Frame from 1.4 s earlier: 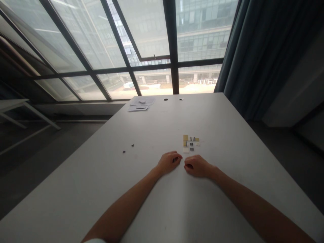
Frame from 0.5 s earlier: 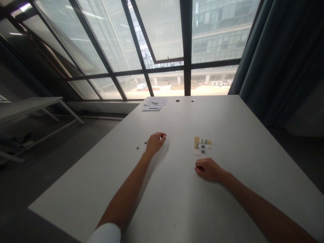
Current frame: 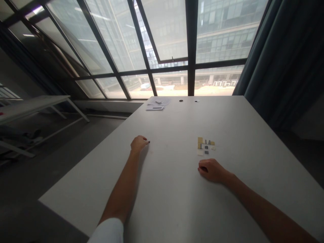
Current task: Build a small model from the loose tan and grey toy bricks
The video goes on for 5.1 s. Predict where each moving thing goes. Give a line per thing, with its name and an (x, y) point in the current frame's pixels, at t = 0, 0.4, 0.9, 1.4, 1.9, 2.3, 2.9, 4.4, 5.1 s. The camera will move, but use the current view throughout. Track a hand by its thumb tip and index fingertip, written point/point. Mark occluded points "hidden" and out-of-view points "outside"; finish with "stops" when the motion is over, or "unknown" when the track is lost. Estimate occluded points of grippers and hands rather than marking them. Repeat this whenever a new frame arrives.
small black toy brick: (149, 142) (149, 142) (151, 141) (180, 145) (196, 161) (197, 163) (197, 163) (196, 163) (212, 148)
left hand: (148, 143)/(146, 141) (149, 143)/(147, 143) (151, 142)/(149, 142) (179, 147)/(178, 146) (194, 163)/(194, 161) (196, 165)/(196, 162) (195, 163)/(196, 163) (193, 163)/(195, 163) (191, 159)/(194, 158)
right hand: (201, 169)/(206, 173) (201, 169)/(206, 173) (201, 169)/(206, 173) (201, 164)/(205, 169) (198, 163)/(197, 162) (199, 163)/(198, 165) (199, 163)/(197, 165) (199, 164)/(197, 165) (215, 150)/(214, 151)

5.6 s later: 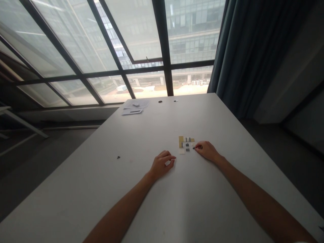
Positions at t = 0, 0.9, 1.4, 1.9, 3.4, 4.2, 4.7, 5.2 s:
small black toy brick: (118, 157) (118, 157) (118, 157) (118, 157) hidden hidden (122, 159) (164, 158)
left hand: (173, 160)/(176, 159) (173, 159)/(176, 159) (172, 159)/(172, 162) (172, 159)/(172, 162) (130, 148)/(131, 146) (120, 160)/(121, 158) (122, 160)/(124, 158) (163, 159)/(165, 157)
right hand: (196, 149)/(195, 150) (195, 146)/(196, 150) (180, 168)/(184, 172) (180, 166)/(185, 170) stops

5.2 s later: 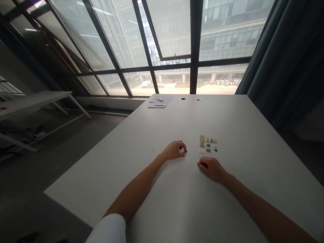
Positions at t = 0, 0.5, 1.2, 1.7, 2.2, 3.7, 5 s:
small black toy brick: (185, 151) (197, 160) (202, 158) (217, 149) stops
left hand: (182, 153)/(184, 151) (194, 161)/(196, 159) (193, 158)/(195, 157) (192, 155)/(194, 156) (192, 156)/(194, 158) stops
right hand: (199, 164)/(203, 169) (200, 161)/(199, 161) (205, 158)/(203, 159) (220, 151)/(219, 152) (220, 154)/(220, 156) (217, 153)/(217, 155) (214, 152)/(217, 153)

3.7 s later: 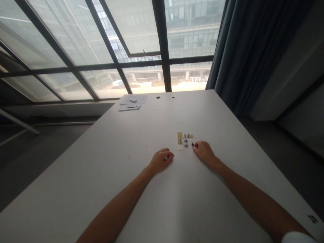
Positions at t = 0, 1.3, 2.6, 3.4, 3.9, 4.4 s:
left hand: (172, 156)/(174, 158) (172, 156)/(174, 159) (167, 152)/(166, 144) stops
right hand: (194, 147)/(195, 149) (192, 146)/(194, 147) (203, 139)/(204, 135) stops

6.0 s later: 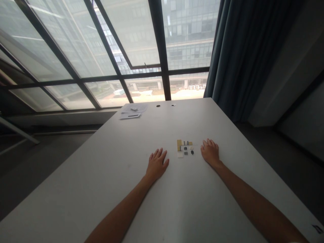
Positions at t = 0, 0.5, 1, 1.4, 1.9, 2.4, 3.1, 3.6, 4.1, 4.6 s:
pile of tan and grey toy bricks: (184, 148) (184, 148) (184, 148) (184, 148) (184, 148) (188, 148) (185, 152) (184, 151) (177, 149) (170, 155)
right hand: (203, 146)/(203, 142) (203, 146)/(203, 141) (203, 146)/(203, 142) (203, 146)/(203, 141) (202, 146)/(203, 142) (201, 146)/(202, 141) (201, 145)/(201, 142) (197, 146)/(197, 141) (177, 161)/(177, 149) (171, 142)/(172, 136)

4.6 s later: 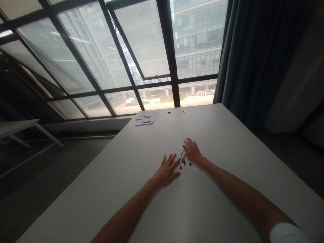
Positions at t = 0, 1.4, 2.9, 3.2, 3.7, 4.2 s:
pile of tan and grey toy bricks: (183, 160) (173, 165) (168, 158) (167, 158) stops
left hand: (179, 173)/(180, 158) (173, 173)/(173, 157) (175, 159)/(172, 150) (162, 162)/(161, 153) (162, 171)/(163, 159) (174, 145)/(175, 142)
right hand: (184, 146)/(184, 141) (170, 178)/(175, 161) (186, 158)/(186, 152) stops

